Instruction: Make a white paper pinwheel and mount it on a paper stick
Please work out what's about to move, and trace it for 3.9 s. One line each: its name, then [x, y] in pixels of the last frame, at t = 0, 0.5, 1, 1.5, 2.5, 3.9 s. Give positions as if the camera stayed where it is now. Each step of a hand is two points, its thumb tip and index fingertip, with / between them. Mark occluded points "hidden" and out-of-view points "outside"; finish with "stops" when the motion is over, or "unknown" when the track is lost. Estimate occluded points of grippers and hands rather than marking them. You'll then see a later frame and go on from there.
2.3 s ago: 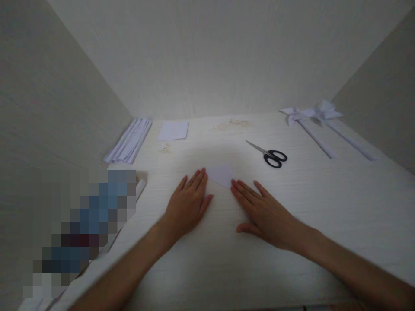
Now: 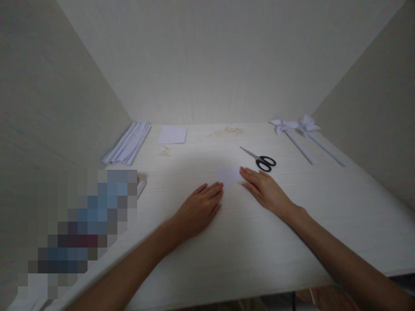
white paper square: [227, 176] [228, 174] [224, 174] [214, 172] [226, 186] [228, 185]
left hand: [220, 205]/[225, 193] [220, 205]/[225, 193] [212, 197]/[213, 185] [229, 208]/[228, 185] [214, 199]/[220, 185] [220, 193]/[220, 178]
right hand: [244, 184]/[239, 172] [232, 205]/[223, 185] [244, 190]/[238, 176] [235, 208]/[229, 188] [237, 198]/[231, 190] [234, 197]/[237, 204]

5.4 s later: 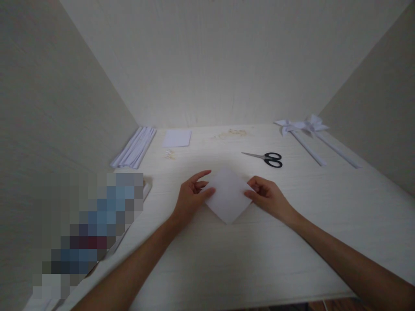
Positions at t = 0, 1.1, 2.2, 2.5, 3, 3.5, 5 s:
white paper square: [228, 195] [228, 200] [245, 219] stops
left hand: [216, 188]/[210, 172] [215, 198]/[224, 188] [238, 245]/[247, 221] [239, 246]/[245, 222] [236, 237]/[242, 224] stops
right hand: [245, 191]/[248, 193] [247, 213]/[231, 210] [246, 207]/[248, 198] [245, 204]/[250, 197] [246, 200]/[252, 194] stops

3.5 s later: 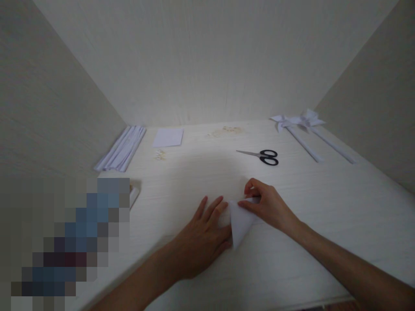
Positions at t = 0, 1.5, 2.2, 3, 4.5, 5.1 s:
white paper square: [240, 220] [240, 221] [239, 220] [238, 221] [225, 213] [227, 202]
left hand: [230, 243]/[236, 227] [230, 244]/[234, 230] [231, 243]/[235, 229] [205, 212]/[220, 209] [214, 212]/[225, 198] [211, 207]/[221, 196]
right hand: [240, 202]/[247, 196] [241, 201]/[247, 196] [247, 217]/[240, 210] [246, 219]/[241, 210] [244, 270]/[221, 226] [240, 287]/[214, 237]

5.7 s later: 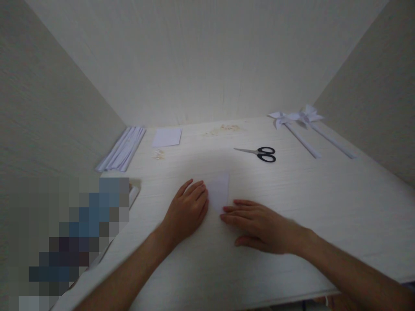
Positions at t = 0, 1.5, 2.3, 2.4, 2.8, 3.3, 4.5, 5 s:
white paper square: [218, 192] [218, 196] [223, 189] [228, 191] [224, 191] [229, 190] [224, 193] [230, 188]
left hand: [207, 200]/[210, 194] [219, 188]/[224, 172] [222, 199]/[221, 179] [228, 203]/[228, 182] [223, 201]/[220, 182] [228, 206]/[228, 184] [226, 206]/[221, 185] [225, 206]/[220, 185]
right hand: [236, 244]/[221, 221] [236, 226]/[227, 220] [231, 212]/[227, 187] [231, 211]/[227, 186] [232, 210]/[229, 186] [233, 209]/[230, 184] [226, 214]/[220, 187] [242, 196]/[242, 176]

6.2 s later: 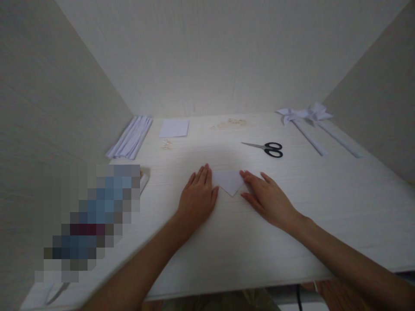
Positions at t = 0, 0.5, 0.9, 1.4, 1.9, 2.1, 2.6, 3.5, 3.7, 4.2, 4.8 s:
white paper square: [229, 181] [234, 182] [230, 182] [231, 182] [226, 181] [226, 180] [229, 170] [214, 168] [209, 170] [215, 175] [206, 158]
black-handled scissors: [264, 147] [264, 147] [264, 147] [264, 147] [264, 147] [264, 147] [264, 147] [263, 150] [263, 149] [245, 158] [247, 154]
left hand: [216, 186]/[212, 171] [231, 197]/[232, 179] [230, 196]/[225, 173] unknown
right hand: [244, 193]/[240, 174] [240, 196]/[237, 183] [238, 203]/[238, 177] [240, 190]/[238, 177] [227, 191]/[224, 167] [225, 190]/[227, 160] [227, 174]/[237, 152] [269, 154]/[269, 152] [269, 153]/[269, 153] [230, 167]/[236, 171] [235, 163]/[237, 169]

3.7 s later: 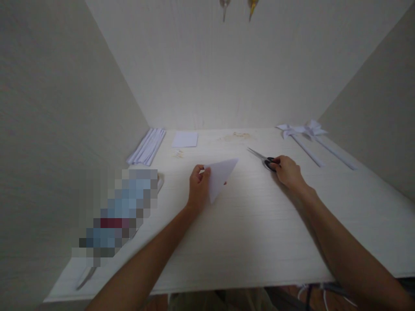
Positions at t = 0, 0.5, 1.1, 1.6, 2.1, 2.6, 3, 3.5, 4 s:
white paper square: [219, 175] [224, 179] [217, 165] [209, 158] [212, 160] [212, 161] [212, 161] [210, 160] [207, 159]
black-handled scissors: [266, 159] [251, 165] [252, 162] [241, 185] [242, 187] [243, 187] [242, 187] [242, 186] [256, 163]
left hand: [211, 168]/[208, 171] [217, 170]/[213, 175] [222, 174]/[222, 176] [216, 169]/[214, 175] [218, 170]/[219, 170] [217, 169]/[219, 170] [217, 170]/[219, 170] [214, 169]/[215, 168] [212, 168]/[213, 168]
right hand: [272, 162]/[272, 162] [237, 173]/[242, 177] [242, 170]/[243, 175] [239, 195]/[254, 196] [241, 197]/[257, 197] [241, 198]/[257, 197] [241, 198]/[258, 197] [243, 197]/[252, 200] [260, 169]/[263, 170]

